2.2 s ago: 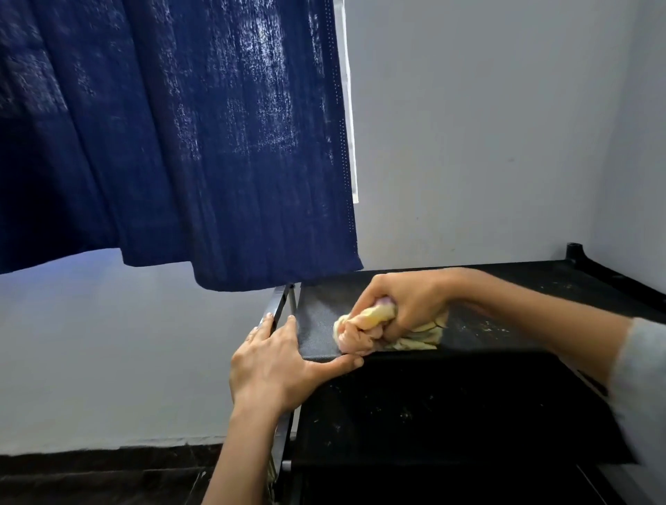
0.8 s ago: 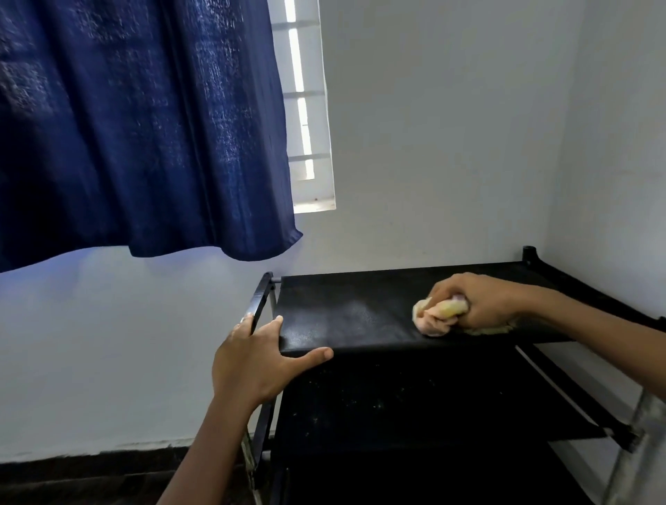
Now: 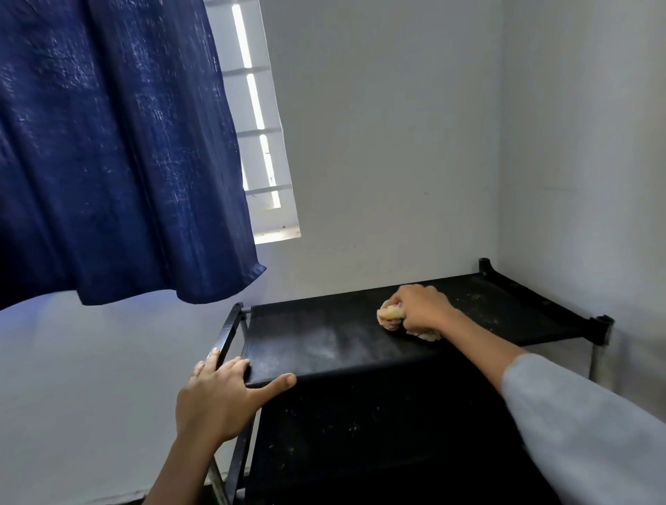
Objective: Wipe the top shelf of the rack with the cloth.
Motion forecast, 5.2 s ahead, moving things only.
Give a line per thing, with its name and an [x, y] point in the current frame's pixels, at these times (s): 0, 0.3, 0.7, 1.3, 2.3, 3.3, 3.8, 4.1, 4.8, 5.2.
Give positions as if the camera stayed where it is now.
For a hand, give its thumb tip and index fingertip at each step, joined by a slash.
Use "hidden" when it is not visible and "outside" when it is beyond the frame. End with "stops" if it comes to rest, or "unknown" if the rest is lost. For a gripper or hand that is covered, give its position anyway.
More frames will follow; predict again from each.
pale yellow patterned cloth: [395, 318] [313, 347] [391, 330] [365, 315] [295, 338] [419, 307] [393, 298] [395, 322] [429, 320] [349, 342]
left hand: [288, 377]/[252, 362] [289, 378]/[252, 361] [290, 377]/[252, 369] [337, 368]/[282, 327] [341, 376]/[267, 329] [340, 375]/[272, 338] [339, 375]/[280, 337] stops
right hand: [403, 322]/[380, 306] [326, 351]/[297, 337] [381, 320]/[381, 308] [367, 315]/[373, 304] [285, 356]/[283, 321] [408, 312]/[414, 290] [388, 306]/[383, 280] [391, 331]/[382, 309] [427, 330]/[411, 307] [353, 351]/[336, 326]

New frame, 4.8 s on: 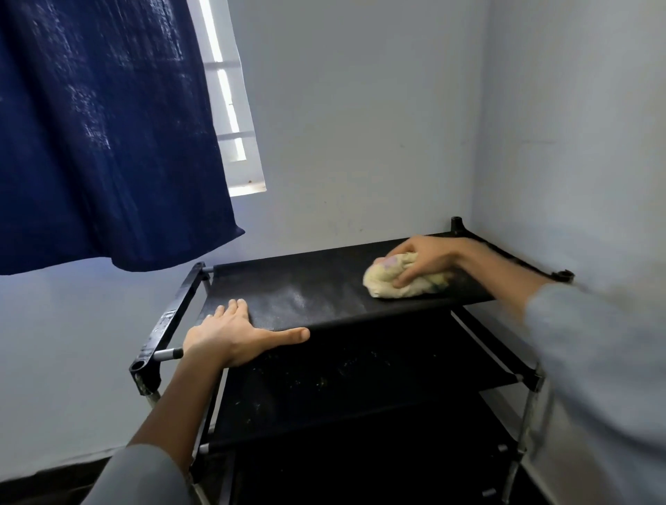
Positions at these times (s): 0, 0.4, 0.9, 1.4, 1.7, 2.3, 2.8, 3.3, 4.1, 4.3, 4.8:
pale yellow patterned cloth: [398, 278] [315, 301] [455, 272] [435, 275] [430, 245] [460, 277] [427, 272] [438, 276] [479, 272] [513, 276] [424, 240]
left hand: [303, 334]/[243, 300] [300, 336]/[244, 301] [324, 337]/[263, 291] [411, 302]/[340, 274] [411, 307]/[353, 279] [420, 306]/[354, 278] [422, 306]/[355, 279] [420, 305]/[354, 273] [423, 301]/[352, 278] [423, 301]/[351, 280] [422, 304]/[345, 287]
right hand: [395, 288]/[381, 266] [318, 310]/[301, 285] [450, 284]/[440, 256] [432, 289]/[419, 255] [435, 252]/[426, 228] [458, 285]/[440, 262] [429, 280]/[416, 256] [437, 287]/[420, 259] [475, 269]/[482, 256] [510, 279]/[508, 266] [435, 233]/[436, 227]

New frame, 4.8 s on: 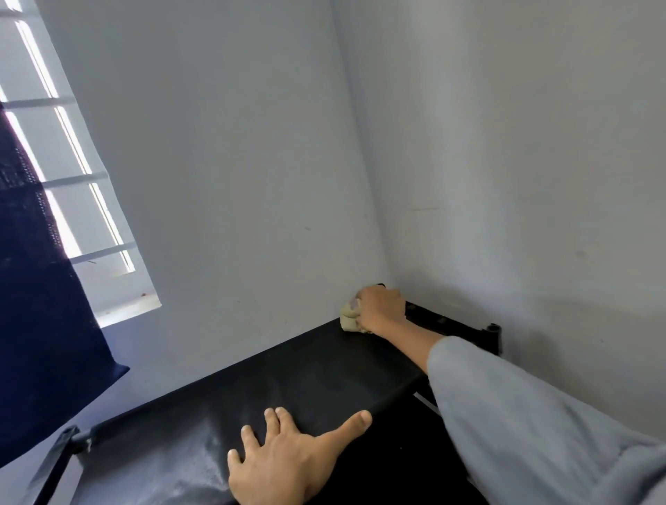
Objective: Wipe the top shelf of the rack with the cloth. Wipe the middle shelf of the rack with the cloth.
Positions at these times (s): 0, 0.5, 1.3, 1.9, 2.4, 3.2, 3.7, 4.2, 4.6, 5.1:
pale yellow patterned cloth: [353, 317] [430, 334] [307, 412] [390, 348] [198, 452] [409, 344] [125, 504] [226, 417] outside outside
left hand: [366, 409]/[276, 404] [366, 410]/[278, 404] [360, 423]/[246, 393] [370, 417]/[237, 372] [323, 423]/[192, 365] outside outside/[26, 499] outside outside outside
right hand: [362, 308]/[361, 300] [413, 334]/[424, 306] [279, 404]/[291, 390] [385, 340]/[398, 331] [197, 423]/[217, 425] [415, 356]/[393, 329] outside/[119, 473] [215, 439]/[236, 388] outside outside

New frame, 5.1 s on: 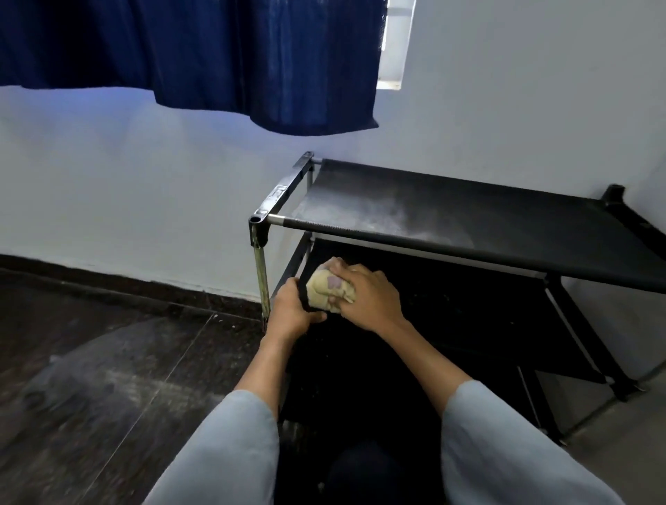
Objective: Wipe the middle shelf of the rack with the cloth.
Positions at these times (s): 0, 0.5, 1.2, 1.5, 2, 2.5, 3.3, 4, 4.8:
pale yellow patterned cloth: [329, 287] [316, 278] [317, 282] [318, 278] [323, 287] [330, 277] [349, 262] [358, 278] [395, 315]
left hand: [327, 316]/[305, 286] [325, 315]/[305, 290] [326, 314]/[303, 280] [325, 316]/[294, 270] [326, 318]/[312, 281] [325, 319]/[308, 278] [325, 319]/[305, 282] [327, 318]/[306, 282] [326, 316]/[310, 283]
right hand: [329, 301]/[330, 266] [317, 282]/[319, 260] [318, 287]/[315, 266] [317, 286]/[312, 264] [320, 292]/[317, 273] [328, 278]/[323, 261] [353, 258]/[354, 256] [358, 280]/[356, 266] [389, 323]/[383, 309]

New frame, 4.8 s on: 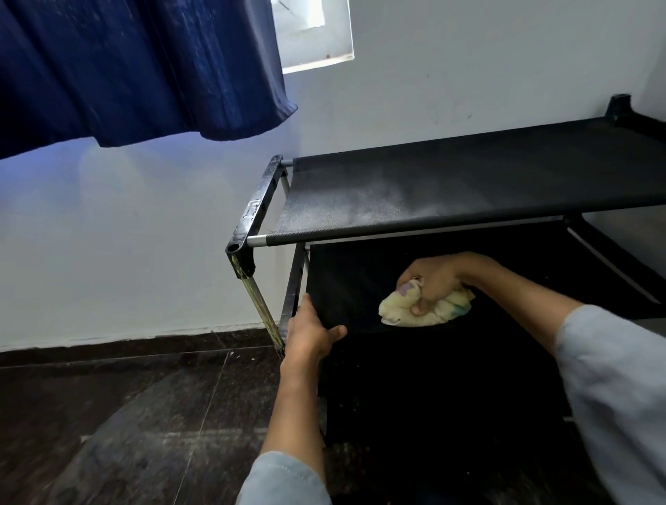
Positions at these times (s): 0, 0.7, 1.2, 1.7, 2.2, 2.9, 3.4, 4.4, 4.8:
pale yellow patterned cloth: [418, 305] [369, 309] [450, 275] [433, 254] [415, 286] [418, 304] [419, 251] [490, 254] [379, 286]
left hand: [344, 327]/[317, 297] [342, 326]/[309, 295] [346, 322]/[345, 302] [413, 317]/[364, 287] [416, 327]/[361, 294] [413, 329]/[361, 295] [428, 322]/[364, 288] [430, 326]/[366, 288] [430, 329]/[360, 286]
right hand: [414, 316]/[403, 302] [373, 316]/[347, 296] [443, 243]/[441, 244] [423, 263]/[436, 248] [413, 302]/[409, 259] [418, 314]/[410, 290] [417, 257]/[422, 251] [489, 262]/[498, 257] [380, 296]/[374, 276]

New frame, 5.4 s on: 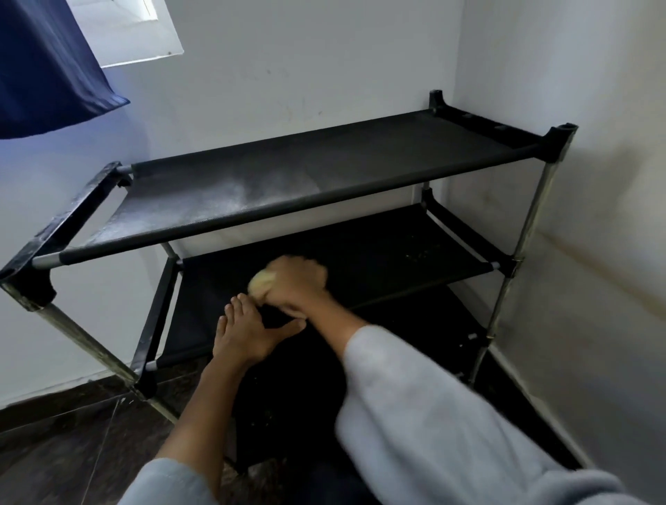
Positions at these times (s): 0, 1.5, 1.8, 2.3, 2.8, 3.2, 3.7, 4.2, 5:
pale yellow patterned cloth: [263, 284] [387, 260] [391, 247] [326, 262] [398, 211] [383, 266] [404, 230] [403, 225] [412, 232]
left hand: [303, 322]/[238, 291] [393, 295]/[325, 265] [393, 294]/[325, 266] [382, 299]/[316, 267] [394, 293]/[316, 267] stops
right hand: [260, 296]/[271, 280] [393, 266]/[384, 247] [397, 253]/[385, 233] [329, 278]/[323, 249] [395, 215]/[407, 214] [393, 274]/[366, 248] [413, 236]/[400, 216] [405, 235]/[408, 213] [416, 239]/[425, 228]

